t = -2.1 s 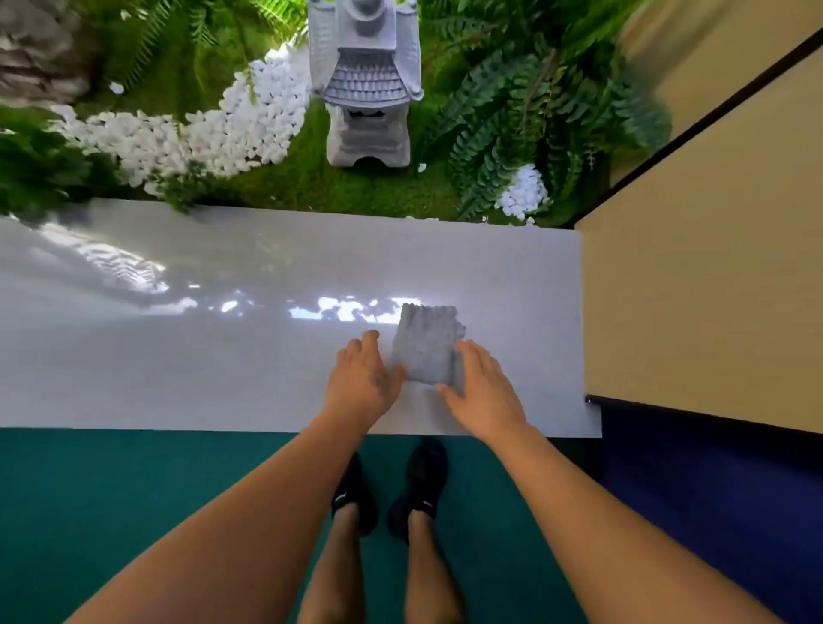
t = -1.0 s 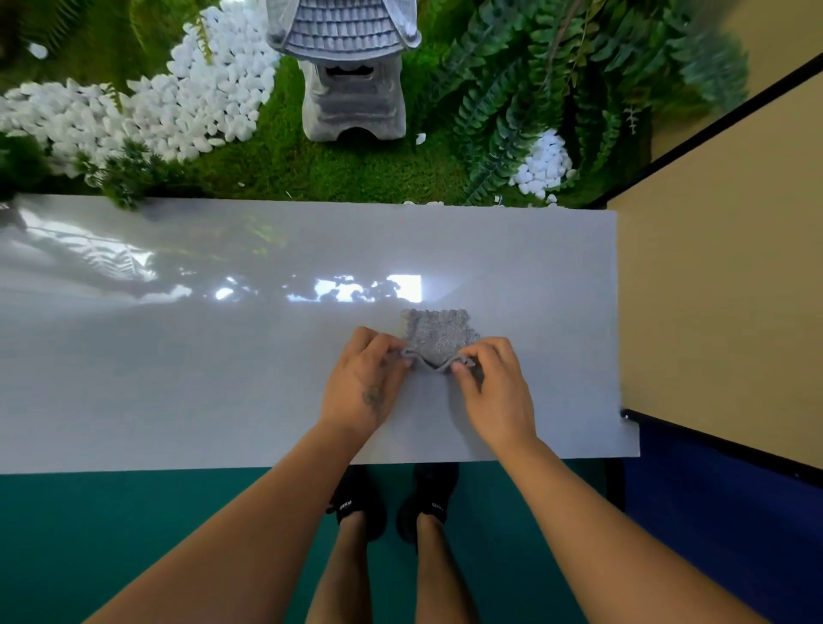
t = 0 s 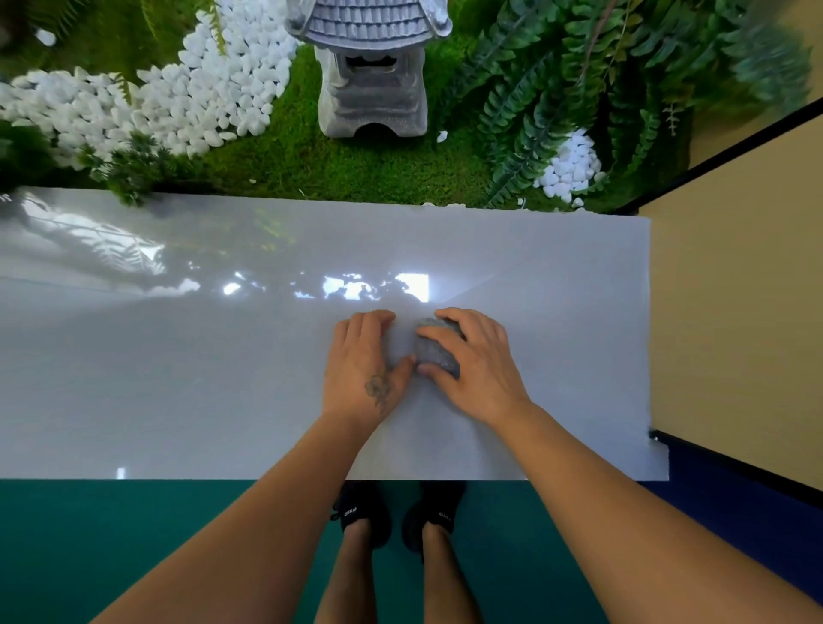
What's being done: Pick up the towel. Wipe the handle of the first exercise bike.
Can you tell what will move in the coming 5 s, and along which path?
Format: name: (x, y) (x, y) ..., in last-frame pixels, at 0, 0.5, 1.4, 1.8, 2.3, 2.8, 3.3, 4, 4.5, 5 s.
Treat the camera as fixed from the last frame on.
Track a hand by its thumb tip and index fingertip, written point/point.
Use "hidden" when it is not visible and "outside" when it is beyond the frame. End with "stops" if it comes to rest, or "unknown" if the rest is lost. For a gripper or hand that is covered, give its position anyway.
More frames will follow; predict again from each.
small gray towel: (444, 346) (437, 355) (317, 348) hidden hidden hidden hidden hidden hidden hidden
left hand: (410, 356)/(390, 322) (401, 377)/(375, 321) (199, 395)/(97, 275) unknown
right hand: (423, 366)/(424, 329) (427, 363)/(435, 335) (280, 375)/(292, 308) unknown

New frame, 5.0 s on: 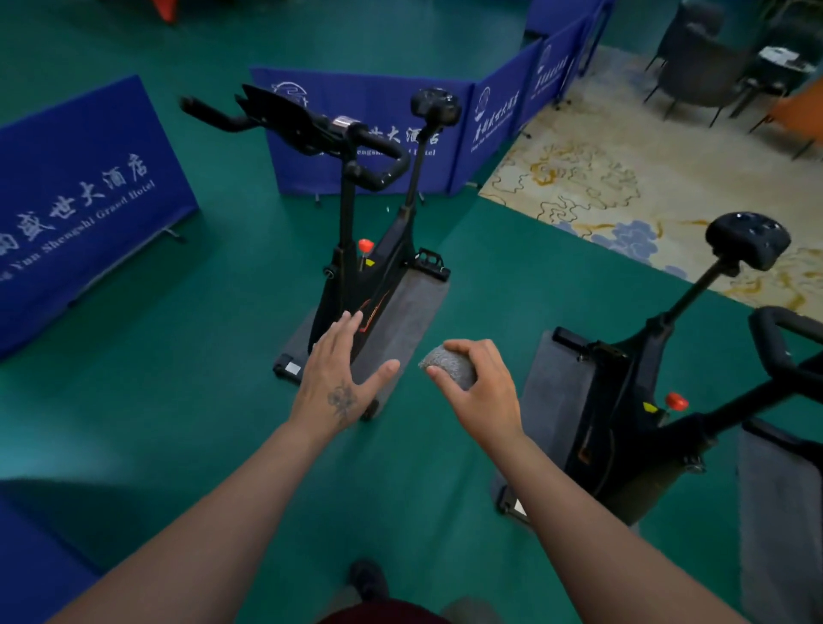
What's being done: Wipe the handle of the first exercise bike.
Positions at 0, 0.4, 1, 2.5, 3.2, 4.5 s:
small gray towel: (449, 367) (379, 315) (273, 237) (137, 125) (196, 95) (185, 68)
left hand: (395, 360)/(357, 311) (334, 315)/(300, 280) (241, 234)/(204, 221) (140, 122)/(140, 114) (200, 104)/(205, 93) (178, 68)/(198, 68)
right hand: (432, 371)/(448, 350) (363, 321)/(377, 302) (260, 242)/(268, 227) (147, 117)/(150, 121) (190, 88)/(204, 108) (175, 106)/(182, 108)

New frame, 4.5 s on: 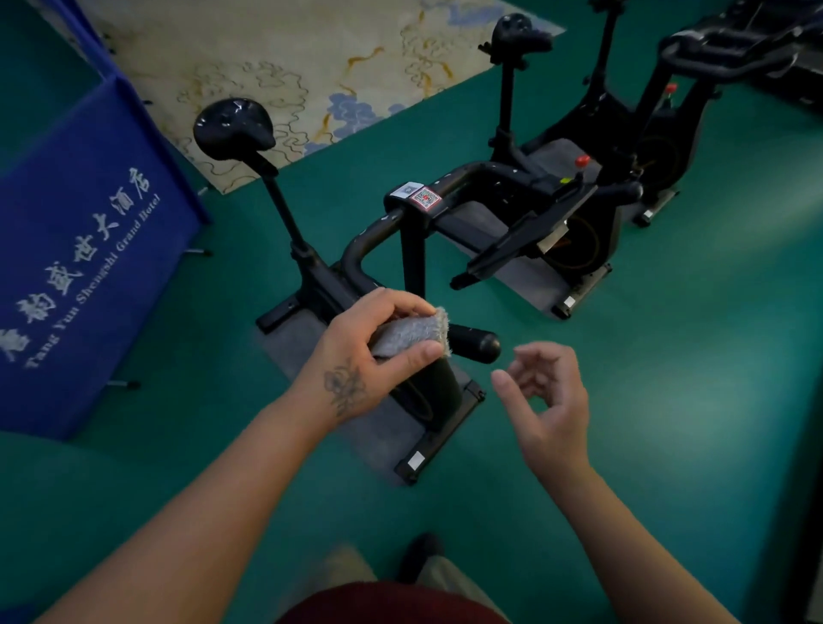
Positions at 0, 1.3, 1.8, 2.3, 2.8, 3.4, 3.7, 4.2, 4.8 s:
small gray towel: (411, 336) (441, 326) (446, 328) (428, 322) (416, 320) (414, 322) (397, 312) (390, 310) (398, 313)
left hand: (433, 343)/(427, 312) (449, 333)/(462, 313) (452, 337)/(465, 312) (435, 330)/(444, 306) (421, 323)/(429, 307) (415, 329)/(422, 304) (400, 315)/(404, 292) (393, 315)/(396, 292) (402, 319)/(406, 296)
right hand: (497, 372)/(516, 356) (484, 354)/(498, 340) (483, 353)/(498, 338) (485, 351)/(498, 337) (471, 349)/(491, 336) (454, 337)/(468, 328) (451, 344)/(465, 333) (449, 346)/(459, 326) (440, 338)/(446, 318)

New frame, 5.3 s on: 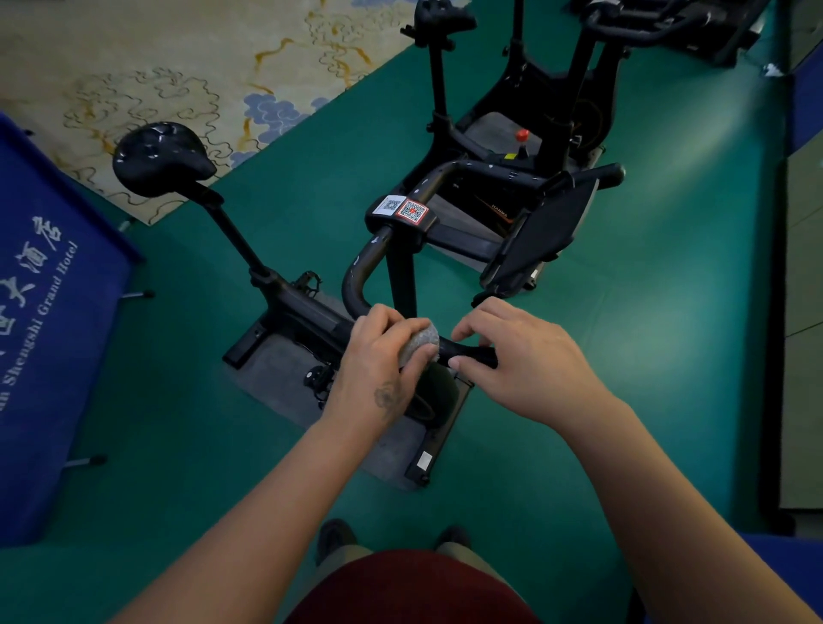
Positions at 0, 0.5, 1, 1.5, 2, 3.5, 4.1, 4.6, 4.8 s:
small gray towel: (419, 342) (374, 325) (371, 324) (383, 332) (369, 327) (353, 308) (358, 307) (351, 309) (347, 293)
left hand: (428, 347)/(418, 322) (383, 322)/(374, 303) (383, 320)/(374, 301) (394, 334)/(387, 308) (380, 329)/(372, 303) (363, 304)/(360, 283) (368, 303)/(364, 283) (363, 309)/(362, 288) (360, 292)/(359, 274)

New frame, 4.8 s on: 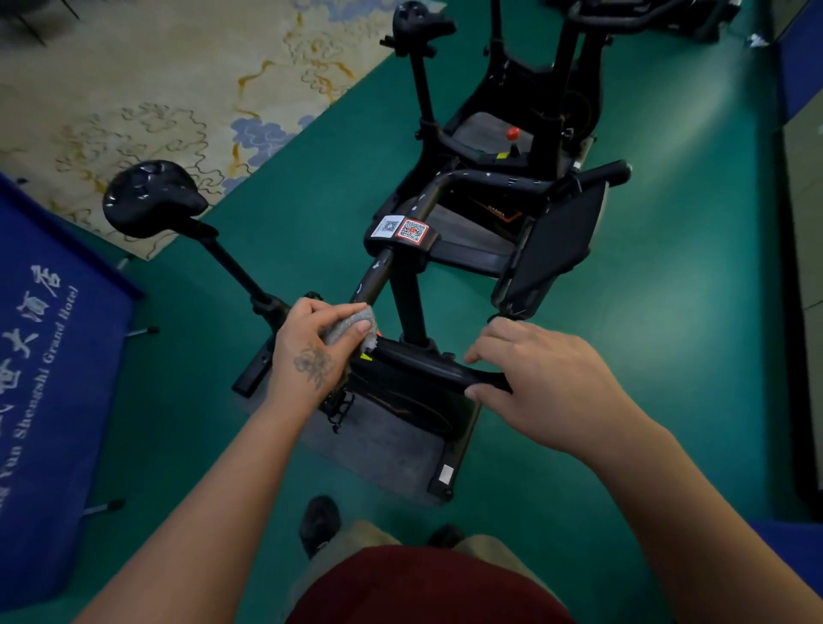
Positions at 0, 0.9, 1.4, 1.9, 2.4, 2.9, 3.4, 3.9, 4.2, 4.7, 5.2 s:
small gray towel: (352, 327) (346, 298) (352, 283) (355, 285) (354, 285) (366, 267) (375, 257) (372, 257) (377, 271) (392, 274) (392, 293)
left hand: (366, 325)/(363, 305) (354, 297)/(359, 277) (361, 280)/(368, 261) (362, 285)/(370, 266) (361, 286)/(371, 268) (373, 268)/(380, 253) (383, 259)/(389, 244) (380, 251)/(379, 236) (383, 262)/(379, 252) (371, 244)/(377, 216) (370, 277)/(378, 229)
right hand: (461, 380)/(462, 354) (373, 350)/(384, 338) (375, 350)/(386, 339) (374, 350)/(385, 340) (374, 350)/(385, 340) (370, 350)/(383, 339) (373, 348)/(384, 339) (386, 275)/(419, 244) (401, 261)/(412, 243) (403, 250)/(425, 241) (390, 268)/(402, 253)

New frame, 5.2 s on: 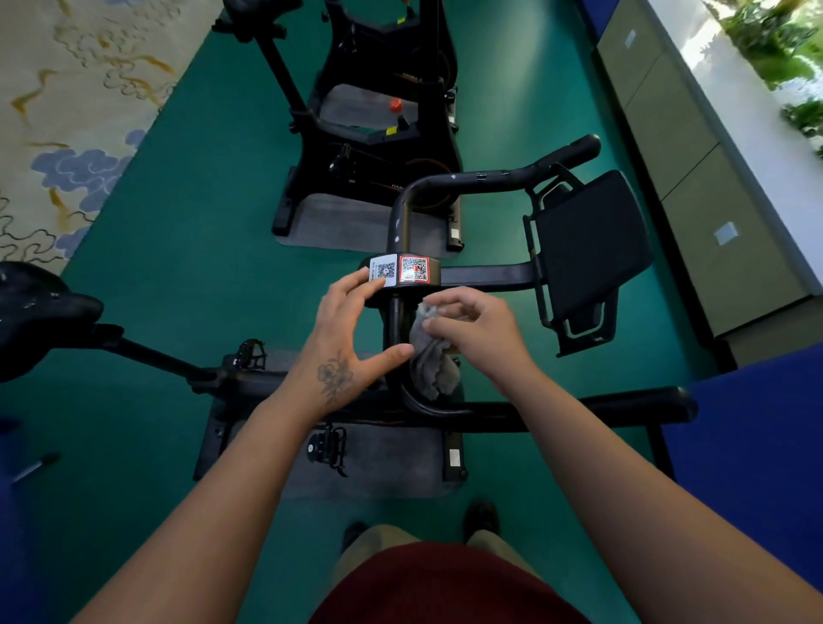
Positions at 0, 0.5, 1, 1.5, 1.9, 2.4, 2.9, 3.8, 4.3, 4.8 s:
small gray towel: (433, 350) (422, 335) (419, 338) (420, 354) (419, 352) (419, 359) (422, 367) (436, 397) (455, 389) (475, 388)
left hand: (409, 345)/(381, 281) (405, 350)/(379, 276) (400, 349)/(378, 277) (400, 357)/(378, 278) (401, 363)/(379, 279) (404, 370)/(377, 279) (412, 423)/(379, 311) (416, 424)/(387, 324) (451, 382)/(462, 351) (450, 395)/(484, 363)
right hand: (423, 323)/(424, 300) (411, 314)/(412, 300) (410, 319)/(414, 307) (413, 340)/(413, 327) (416, 343)/(416, 328) (413, 344)/(410, 332) (415, 354)/(409, 342) (443, 391)/(433, 385) (469, 396)/(460, 391) (531, 369)/(509, 362)

